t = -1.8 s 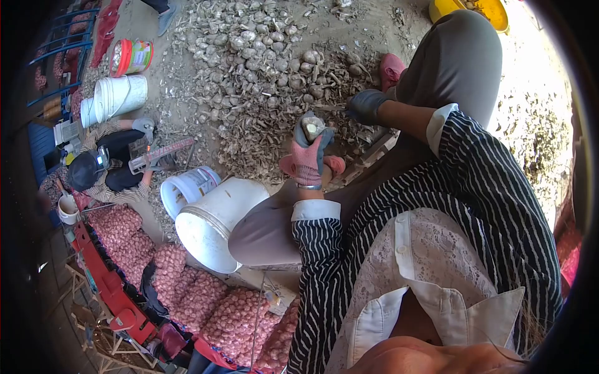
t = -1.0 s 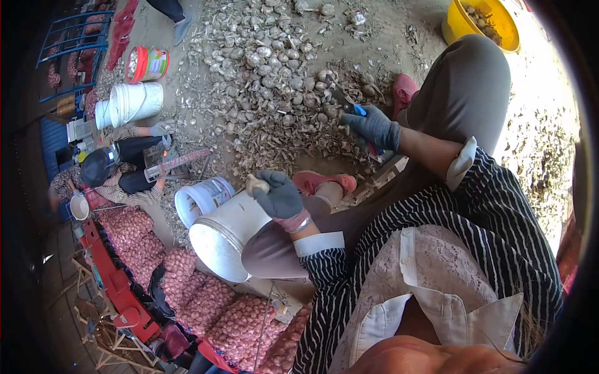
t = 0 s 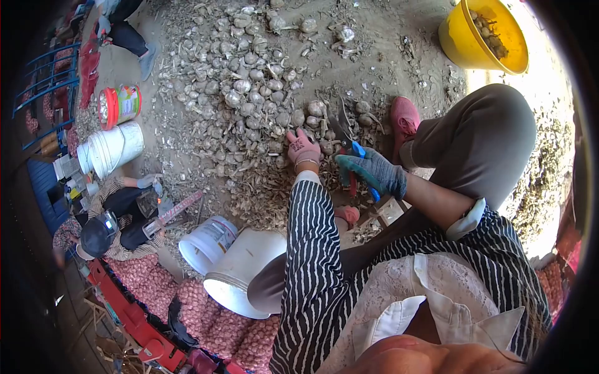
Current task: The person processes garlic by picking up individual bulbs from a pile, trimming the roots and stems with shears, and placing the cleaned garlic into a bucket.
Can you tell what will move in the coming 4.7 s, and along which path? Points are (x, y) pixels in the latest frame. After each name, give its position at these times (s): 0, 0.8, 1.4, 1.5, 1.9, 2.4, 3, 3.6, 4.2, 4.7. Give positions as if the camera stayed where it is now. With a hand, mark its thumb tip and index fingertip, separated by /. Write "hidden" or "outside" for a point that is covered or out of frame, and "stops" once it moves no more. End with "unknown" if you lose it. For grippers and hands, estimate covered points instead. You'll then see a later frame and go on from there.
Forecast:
shears with blue and red handles: (352, 142) (367, 135) (339, 140) (342, 135) (335, 196) (353, 204) (345, 174) (367, 124) (342, 152) (333, 191)
garlic bulb: hidden hidden (300, 139) (296, 145) (302, 194) (324, 208) (319, 234) hidden hidden hidden
garlic bulb: hidden hidden hidden hidden hidden hidden hidden (329, 160) (324, 168) (322, 227)
left hand: (311, 143)/(298, 131) (317, 162)/(303, 150) (310, 144)/(296, 134) (308, 150)/(294, 141) (318, 195)/(291, 186) (335, 212)/(315, 200) (327, 246)/(319, 224) (312, 175)/(299, 165) (314, 152)/(313, 149) (322, 201)/(308, 191)
right hand: (338, 158)/(341, 167) (357, 137)/(350, 146) (342, 160)/(346, 140) (344, 161)/(347, 134) (353, 197)/(350, 172) (372, 206)/(367, 194) (352, 187)/(356, 181) (352, 131)/(348, 137) (354, 163)/(359, 141) (348, 206)/(350, 195)

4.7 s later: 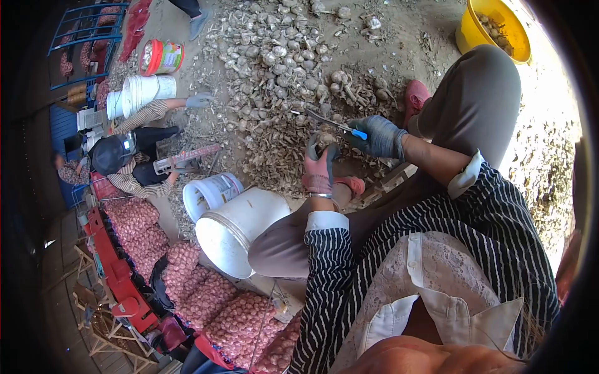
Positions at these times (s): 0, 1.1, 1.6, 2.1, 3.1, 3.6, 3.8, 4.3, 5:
shears with blue and red handles: (342, 127) (358, 111) (366, 94) (372, 83) (340, 146) (340, 136) (336, 145) (347, 151) (348, 145)
garlic bulb: (326, 140) (248, 191) hidden hidden hidden hidden hidden hidden hidden
garlic bulb: (338, 77) (338, 77) (338, 77) (342, 81) (329, 151) (313, 143) (306, 149) (319, 145) (320, 152)
left hand: (331, 145)/(319, 134) (251, 205)/(247, 182) (321, 110)/(315, 106) (345, 87)/(332, 71) (336, 158)/(322, 146) (312, 150)/(316, 139) (296, 155)/(306, 139) (318, 155)/(310, 139) (312, 155)/(318, 147)
right hand: (354, 142)/(357, 135) (355, 122)/(360, 133) (356, 98)/(350, 110) (358, 86)/(357, 95) (355, 148)/(354, 132) (350, 150)/(354, 139) (353, 155)/(350, 136) (358, 166)/(359, 148) (363, 153)/(360, 146)

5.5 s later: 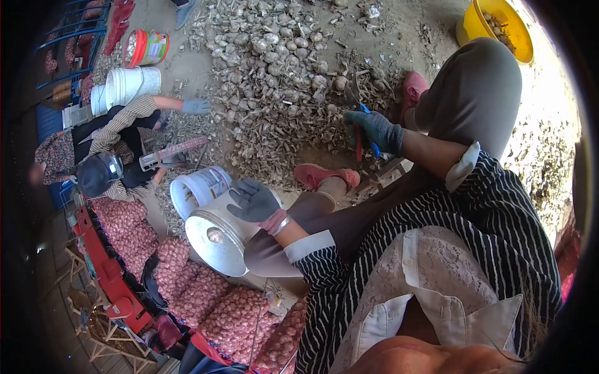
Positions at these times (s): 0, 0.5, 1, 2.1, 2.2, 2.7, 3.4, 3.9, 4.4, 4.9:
shears with blue and red handles: (359, 108) (360, 93) (352, 92) (335, 144) (336, 134) (333, 142) (340, 144) (352, 141) (340, 149) (345, 115)
garlic bulb: (319, 82) (320, 78) (305, 91) (315, 144) (304, 144) (310, 146) (315, 153) (336, 151) (312, 153) (215, 238)
left hand: (231, 204)/(234, 183) (329, 89)/(312, 76) (305, 95)/(306, 93) (324, 149)/(312, 136) (315, 148)/(303, 135) (323, 152)/(303, 138) (329, 155)/(307, 143) (337, 157)/(332, 147) (307, 159)/(304, 145) (225, 245)/(218, 221)
right hand: (345, 114)/(348, 127) (343, 101)/(348, 107) (343, 108)/(349, 106) (355, 149)/(349, 127) (354, 145)/(348, 122) (353, 145)/(346, 122) (358, 149)/(356, 136) (359, 146)/(359, 139) (351, 166)/(354, 154) (339, 137)/(347, 145)

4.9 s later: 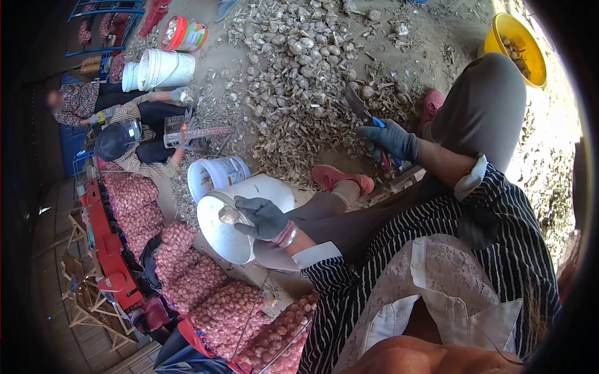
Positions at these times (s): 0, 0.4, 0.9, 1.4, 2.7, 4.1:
shears with blue and red handles: (368, 118) (371, 124) (377, 94) (380, 97) (340, 161) (359, 126)
garlic bulb: (368, 92) (368, 92) (368, 92) (363, 101) (321, 157) (291, 166)
left hand: (236, 224)/(234, 201) (305, 142)/(306, 137) (361, 97)/(355, 85) (366, 105)/(358, 102) (312, 168)/(321, 155) (292, 172)/(288, 161)
right hand: (360, 137)/(367, 146) (364, 121)/(362, 136) (369, 109)/(365, 114) (371, 109)/(370, 112) (352, 166)/(350, 146) (362, 143)/(367, 141)

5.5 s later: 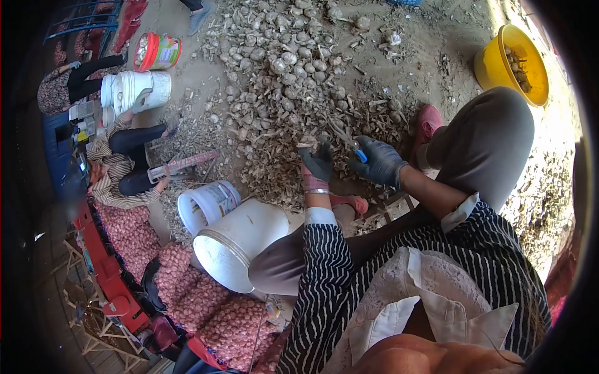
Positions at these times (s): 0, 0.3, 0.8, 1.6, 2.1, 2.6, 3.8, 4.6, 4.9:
shears with blue and red handles: (352, 145) (341, 169) (356, 165) (361, 140) (356, 144) (350, 155) (351, 167) (362, 186) (362, 183)
garlic bulb: (309, 143) (316, 166) (325, 177) hidden hidden hidden hidden hidden hidden
garlic bulb: hidden hidden hidden (286, 105) (299, 101) (319, 148) (293, 188) (336, 188) (335, 185)
left hand: (304, 141)/(313, 136) (307, 172)/(317, 162) (325, 183)/(324, 172) (291, 111)/(280, 105) (309, 105)/(291, 101) (316, 156)/(317, 140) (297, 191)/(292, 181) (347, 195)/(332, 182) (341, 190)/(336, 183)
right hand: (352, 163)/(359, 150) (358, 175)/(361, 158) (356, 182)/(364, 177) (349, 153)/(350, 157) (349, 155)/(361, 151) (352, 174)/(357, 166) (354, 184)/(356, 168) (382, 190)/(376, 175) (381, 184)/(379, 175)

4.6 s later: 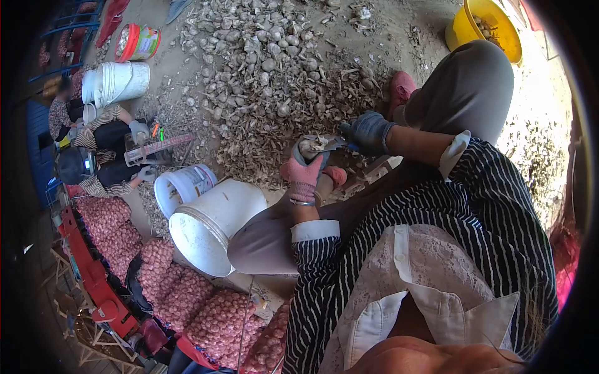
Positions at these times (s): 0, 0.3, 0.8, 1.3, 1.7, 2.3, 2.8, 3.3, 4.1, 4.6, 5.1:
shears with blue and red handles: (337, 143) (336, 141) (340, 122) (339, 95) (344, 88) (335, 89) (320, 127) (332, 138) (333, 132) (335, 139) (331, 110)
garlic bulb: (310, 147) (309, 148) (221, 228) hidden hidden hidden hidden hidden hidden hidden hidden
garlic bulb: (312, 64) (312, 64) (312, 64) (312, 64) (308, 62) (283, 87) (291, 131) (304, 141) (305, 134) (306, 138) hidden
left hand: (321, 154)/(306, 142) (316, 152)/(310, 147) (224, 240)/(220, 216) (283, 100)/(281, 96) (318, 67)/(305, 55) (283, 86)/(286, 79) (299, 137)/(286, 123) (303, 149)/(296, 140) (302, 144)/(301, 130) (305, 147)/(302, 134) (228, 173)/(234, 156)
right hand: (358, 146)/(351, 131) (357, 141)/(354, 133) (339, 133)/(347, 131) (326, 100)/(328, 115) (331, 94)/(333, 100) (329, 101)/(339, 97) (339, 131)/(339, 113) (353, 140)/(349, 124) (342, 152)/(346, 134) (338, 154)/(344, 151) (323, 105)/(320, 124)

